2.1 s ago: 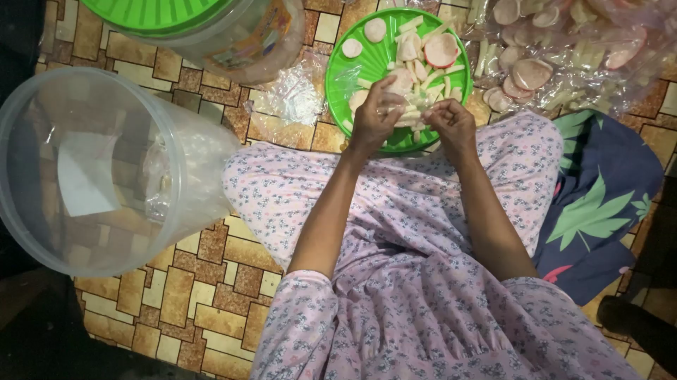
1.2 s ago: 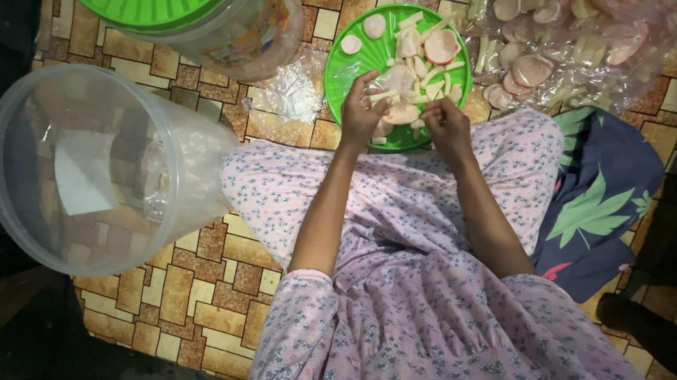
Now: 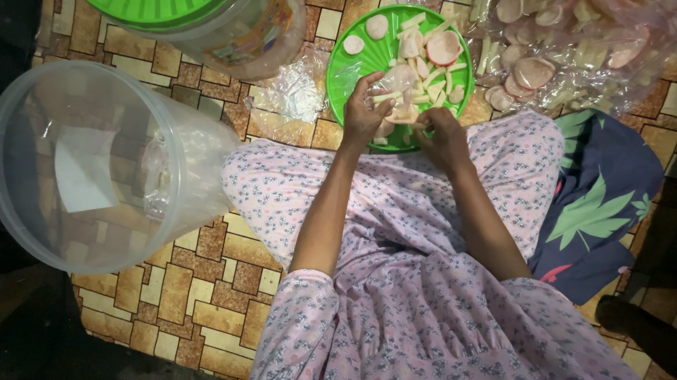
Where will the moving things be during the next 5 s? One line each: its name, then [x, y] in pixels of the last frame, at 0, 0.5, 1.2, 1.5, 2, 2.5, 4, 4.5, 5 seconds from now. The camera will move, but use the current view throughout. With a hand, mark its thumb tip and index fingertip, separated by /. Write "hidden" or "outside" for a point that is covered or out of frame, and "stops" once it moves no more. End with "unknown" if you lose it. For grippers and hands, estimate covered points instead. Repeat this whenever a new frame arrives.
small clear bag of stick crackers: [392, 93] [401, 103] [403, 106] [403, 107] [402, 108] [405, 111] [407, 114] stops
pale stick cracker: [416, 126] [427, 107] [427, 106] [427, 105] [425, 107] [420, 110] stops
left hand: [393, 102]/[379, 70] [399, 108]/[390, 73] [403, 111]/[394, 81] [405, 114]/[397, 83] [411, 117]/[401, 81] [414, 118]/[401, 80] [416, 124]/[410, 87] [418, 125]/[413, 89] [418, 126]/[415, 91]
right hand: [415, 132]/[422, 122] [427, 112]/[436, 103] [426, 112]/[437, 103] [425, 112]/[438, 103] [425, 114]/[437, 106] [420, 118]/[430, 108] [423, 113]/[432, 105] stops

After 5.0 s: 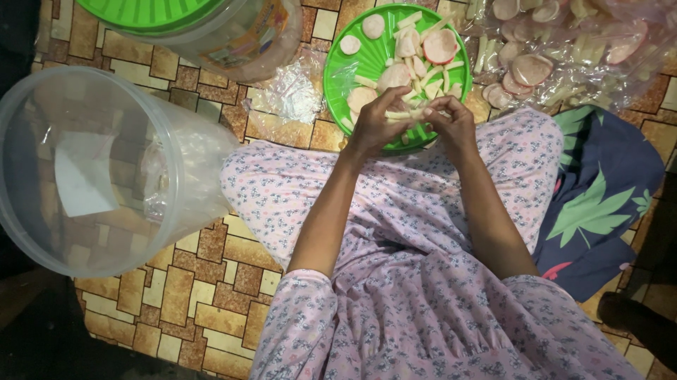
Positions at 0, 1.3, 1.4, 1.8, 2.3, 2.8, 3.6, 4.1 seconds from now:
left hand: [416, 125]/[412, 89] [412, 123]/[408, 91] [416, 122]/[409, 93] [415, 124]/[413, 109] [413, 124]/[412, 111] [416, 119]/[414, 112] [413, 113]/[412, 103] [408, 105]/[408, 98]
right hand: [423, 110]/[429, 105] [421, 112]/[435, 103] [421, 111]/[436, 103] [428, 106]/[438, 104] [420, 114]/[435, 103] [420, 114]/[436, 102] [424, 110]/[436, 97] [427, 106]/[439, 91]

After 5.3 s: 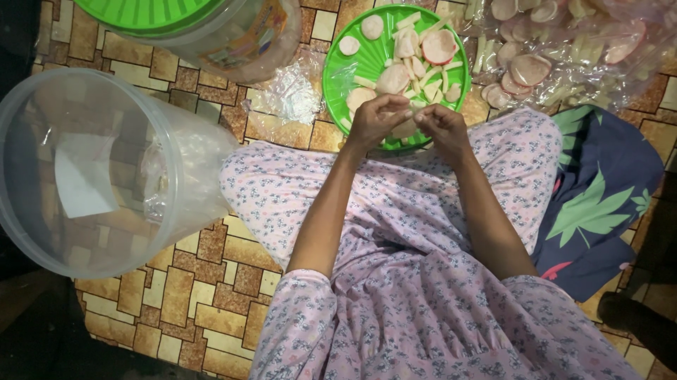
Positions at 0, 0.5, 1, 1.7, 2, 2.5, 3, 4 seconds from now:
small clear bag of stick crackers: [405, 123] [400, 122] [399, 121] [399, 117] [432, 83] [509, 50] stops
left hand: [414, 116]/[408, 101] [407, 111]/[405, 107] [404, 111]/[401, 107] [399, 102]/[397, 100] [383, 92]/[380, 78] [379, 89]/[377, 78] [369, 90]/[368, 79] [301, 105]/[292, 90]
right hand: [414, 117]/[414, 116] [403, 124]/[404, 117] [405, 124]/[409, 125] [409, 120]/[413, 119] [450, 93]/[452, 90] [534, 63]/[569, 48] [421, 111]/[425, 99] [428, 107]/[429, 99]

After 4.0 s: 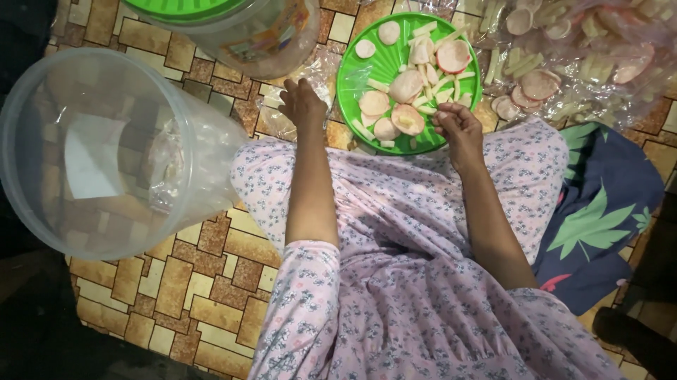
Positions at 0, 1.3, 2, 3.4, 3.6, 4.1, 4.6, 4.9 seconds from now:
small empty clear plastic bag: [358, 80] [358, 80] [366, 74] [408, 89] [406, 92] [415, 129] [416, 117] [407, 115]
left hand: [313, 104]/[306, 88] [357, 98]/[354, 67] [353, 82]/[356, 76] [397, 99]/[395, 103] [392, 95]/[392, 93] [422, 129]/[419, 128] [415, 116]/[406, 117] [394, 104]/[390, 99]
right hand: [440, 113]/[442, 105] [435, 117]/[436, 110] [435, 116]/[436, 110] [436, 116]/[438, 115] [430, 121]/[432, 116] [429, 121]/[426, 121] [442, 111]/[443, 111] [438, 114]/[438, 111]

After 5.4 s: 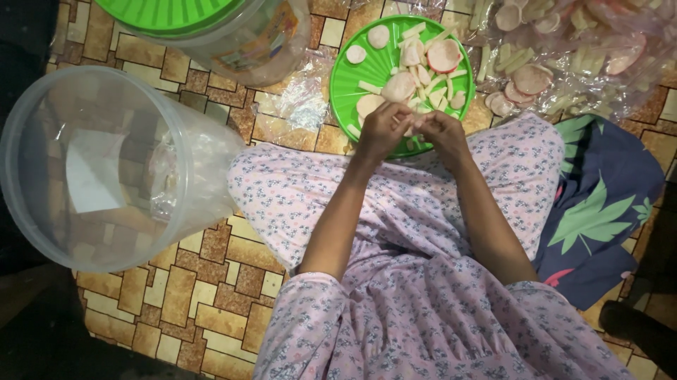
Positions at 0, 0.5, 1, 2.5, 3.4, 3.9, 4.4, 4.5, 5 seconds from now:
right hand: [415, 123]/[418, 120] [410, 129]/[413, 126] [410, 129]/[415, 126] [400, 136]/[407, 117] [403, 138]/[410, 115] [404, 137]/[413, 109] [408, 134]/[414, 107] [408, 133]/[415, 108] [416, 128]/[410, 127]

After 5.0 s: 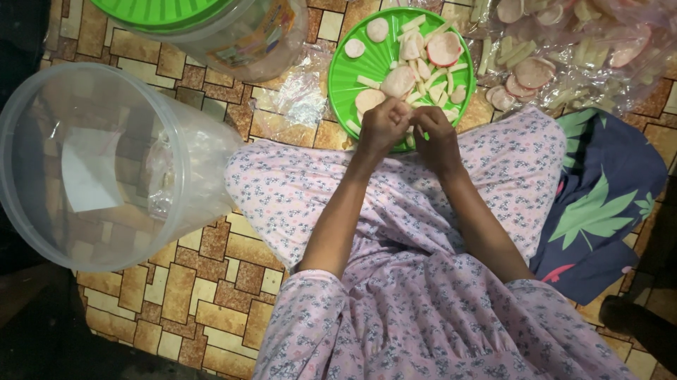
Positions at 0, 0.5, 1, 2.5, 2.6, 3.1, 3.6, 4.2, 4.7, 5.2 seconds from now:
small empty clear plastic bag: [411, 116] [408, 100] [409, 110] [413, 117] [414, 117] [403, 114] [369, 82] [358, 76] [365, 77] [382, 89]
round pale pink cracker: [369, 101] [369, 101] [369, 101] [369, 101] [369, 101] [369, 101] [369, 101] [369, 101] [356, 100] [416, 95]
left hand: [414, 121]/[410, 115] [401, 98]/[389, 86] [392, 101]/[393, 76] [412, 114]/[410, 108] [418, 121]/[411, 106] [400, 108]/[396, 103] [362, 84]/[359, 82] [347, 78]/[347, 77] [351, 79]/[353, 79] [377, 91]/[377, 87]
right hand: [415, 123]/[409, 123] [431, 110]/[431, 103] [422, 123]/[420, 115] [418, 131]/[414, 123] [419, 129]/[415, 124] [416, 126]/[410, 116] [424, 103]/[417, 95] [374, 108]/[371, 95] [374, 99]/[372, 99] [434, 99]/[436, 87]

